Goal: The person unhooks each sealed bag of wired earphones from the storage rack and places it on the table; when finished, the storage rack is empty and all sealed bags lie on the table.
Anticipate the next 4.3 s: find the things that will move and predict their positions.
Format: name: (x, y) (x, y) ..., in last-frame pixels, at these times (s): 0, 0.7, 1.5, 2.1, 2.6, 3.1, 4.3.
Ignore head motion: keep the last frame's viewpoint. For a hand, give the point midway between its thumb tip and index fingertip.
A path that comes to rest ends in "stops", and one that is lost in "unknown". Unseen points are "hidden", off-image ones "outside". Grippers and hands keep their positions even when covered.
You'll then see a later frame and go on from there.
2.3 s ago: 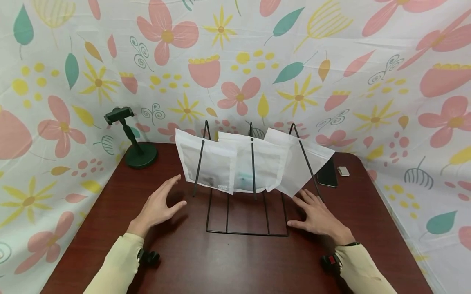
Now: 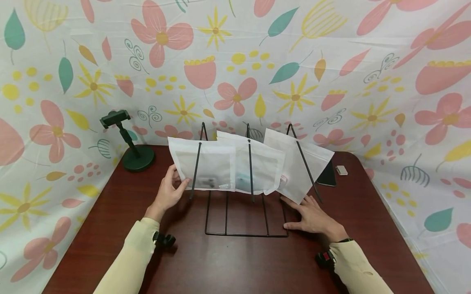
white sealed bag with white earphones: (204, 165) (202, 167) (201, 174) (201, 179) (200, 182) (199, 184) (199, 191)
left hand: (194, 173) (190, 176) (187, 183) (186, 188) (185, 193) (184, 195) (185, 201)

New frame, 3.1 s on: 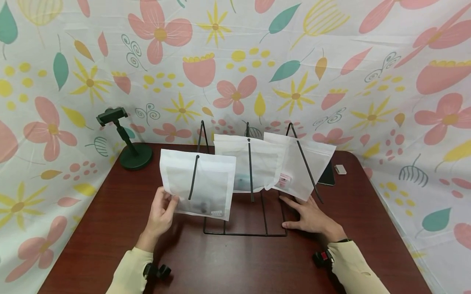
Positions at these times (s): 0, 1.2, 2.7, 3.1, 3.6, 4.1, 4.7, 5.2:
white sealed bag with white earphones: (198, 184) (197, 191) (196, 202) (194, 206) (193, 210) (192, 214) (190, 219) (186, 222)
left hand: (183, 194) (184, 201) (180, 211) (177, 214) (175, 220) (175, 222) (174, 226) (170, 229)

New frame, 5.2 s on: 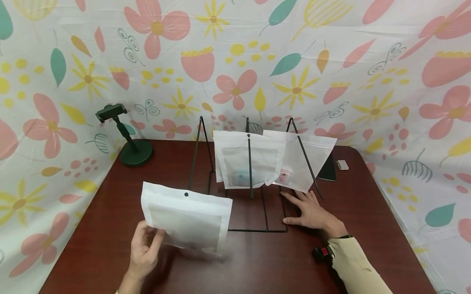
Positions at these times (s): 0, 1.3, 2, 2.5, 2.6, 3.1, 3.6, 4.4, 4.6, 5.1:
white sealed bag with white earphones: (186, 219) (157, 216) (165, 197) (168, 191) (170, 190) (175, 187) (178, 188) (178, 192) stops
left hand: (170, 225) (145, 223) (145, 206) (152, 200) (154, 198) (158, 192) (161, 189) (163, 190) stops

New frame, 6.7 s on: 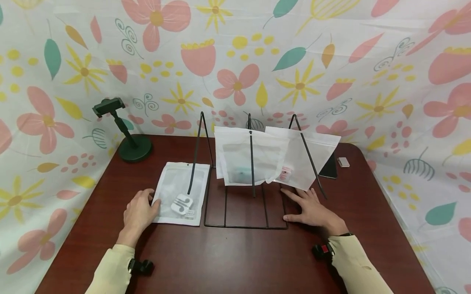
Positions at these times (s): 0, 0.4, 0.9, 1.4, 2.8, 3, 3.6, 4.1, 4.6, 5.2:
white sealed bag with teal earphones: (252, 157) (252, 157) (252, 157) (252, 157) (252, 157) (252, 157) (252, 159) (252, 163) (252, 169) (252, 175)
left hand: (164, 195) (170, 191) (186, 183) (200, 177) (225, 167) (227, 165) (235, 166) (239, 168) (238, 174) (237, 180)

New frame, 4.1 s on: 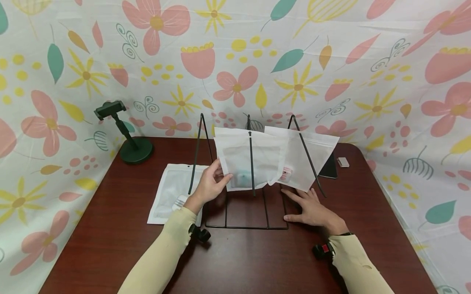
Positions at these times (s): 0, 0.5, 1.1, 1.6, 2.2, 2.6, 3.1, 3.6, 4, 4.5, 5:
white sealed bag with teal earphones: (252, 163) (252, 169) (252, 176) (253, 181) (253, 187) (253, 191) (254, 197) (253, 201) (253, 204) (254, 211) (253, 215)
left hand: (239, 169) (238, 174) (237, 180) (237, 186) (237, 193) (236, 197) (237, 202) (236, 206) (236, 208) (235, 214) (234, 218)

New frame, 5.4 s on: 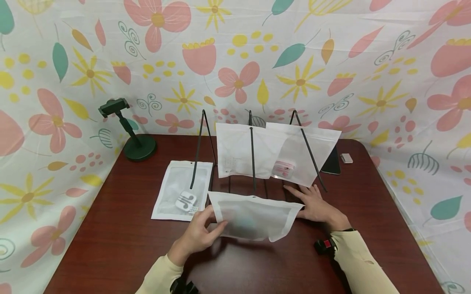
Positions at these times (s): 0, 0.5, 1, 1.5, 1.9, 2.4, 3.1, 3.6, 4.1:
white sealed bag with teal earphones: (255, 216) (243, 217) (228, 217) (213, 216) (194, 211) (178, 208) (160, 199) (154, 188) (153, 184)
left hand: (234, 218) (226, 219) (215, 217) (199, 214) (183, 211) (166, 209) (147, 200) (141, 190) (138, 185)

